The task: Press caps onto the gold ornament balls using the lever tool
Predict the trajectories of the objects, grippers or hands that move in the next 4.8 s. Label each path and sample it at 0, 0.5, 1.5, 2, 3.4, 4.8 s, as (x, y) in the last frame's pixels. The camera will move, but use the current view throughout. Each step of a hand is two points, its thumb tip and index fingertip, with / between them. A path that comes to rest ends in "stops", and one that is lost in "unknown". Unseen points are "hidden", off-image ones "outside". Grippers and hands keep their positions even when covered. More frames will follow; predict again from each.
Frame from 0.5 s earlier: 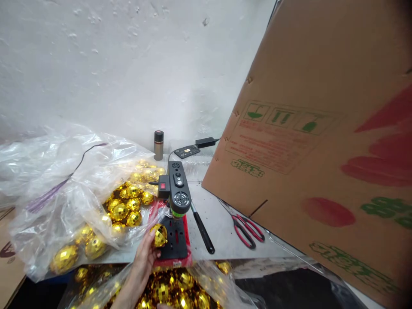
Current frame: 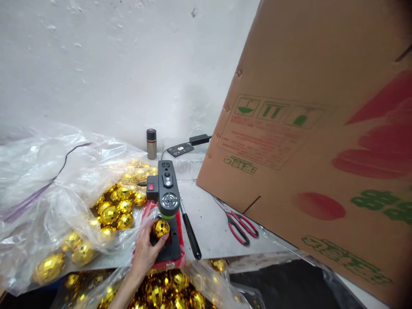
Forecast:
drill press lever handle: (191, 235) (191, 235) (189, 249) (189, 248) (189, 249) (194, 243)
gold ornament ball: (162, 228) (166, 232) (168, 234) (168, 234) (168, 235) (164, 268)
left hand: (163, 232)/(159, 221) (168, 240)/(166, 223) (168, 244)/(170, 228) (169, 244)/(170, 228) (169, 242)/(170, 228) (163, 268)/(165, 248)

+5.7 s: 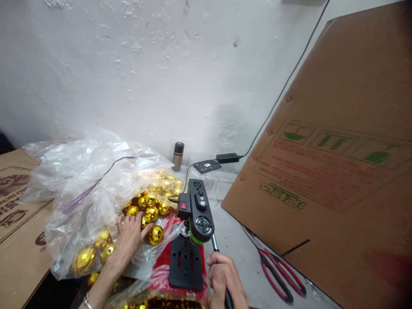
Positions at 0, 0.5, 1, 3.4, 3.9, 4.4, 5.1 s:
drill press lever handle: (229, 283) (227, 284) (232, 278) hidden hidden (214, 285) (224, 282)
gold ornament ball: (141, 222) (159, 244) (179, 248) (188, 256) (188, 257) (189, 256) (173, 304)
left hand: (149, 219)/(143, 215) (156, 234)/(161, 231) (180, 251)/(175, 236) (190, 268)/(189, 252) (190, 267)/(188, 252) (189, 268)/(190, 251) (173, 294)/(173, 262)

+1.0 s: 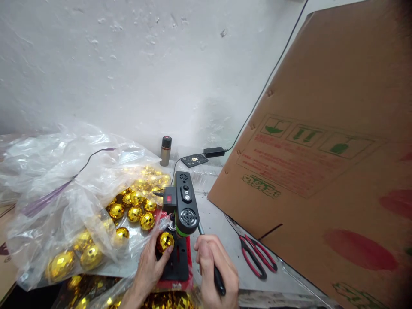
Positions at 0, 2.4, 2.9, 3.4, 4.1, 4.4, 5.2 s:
drill press lever handle: (213, 268) hidden hidden (198, 274) (207, 272) (206, 274) (216, 263)
gold ornament ball: (165, 242) (175, 248) (174, 249) (175, 248) (159, 297) hidden hidden
gold ornament ball: (147, 221) (147, 221) (147, 221) (147, 221) (147, 221) (145, 219) (163, 242)
left hand: (167, 245)/(162, 230) (177, 259)/(176, 244) (177, 258)/(176, 245) (176, 259)/(177, 243) (160, 286)/(160, 256) (152, 219)/(146, 214) (167, 247)/(160, 235)

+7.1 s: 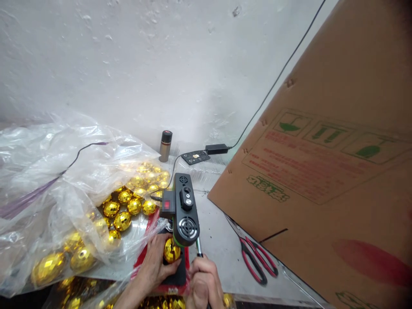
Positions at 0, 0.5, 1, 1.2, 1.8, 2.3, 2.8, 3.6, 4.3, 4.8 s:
drill press lever handle: (207, 287) (204, 286) (203, 285) (204, 285) (203, 288) (207, 285) (207, 289) (216, 285) (214, 285) hidden
gold ornament ball: (122, 221) (122, 221) (122, 221) (122, 221) (122, 221) (122, 221) (124, 220) (162, 250) (170, 254) (171, 249)
left hand: (174, 258)/(173, 239) (174, 259)/(173, 241) (174, 258)/(172, 245) (174, 258)/(172, 245) (175, 256)/(173, 237) (127, 241)/(130, 226) (130, 223)/(135, 206) (168, 253)/(165, 231) (172, 258)/(174, 240) (172, 261)/(175, 240)

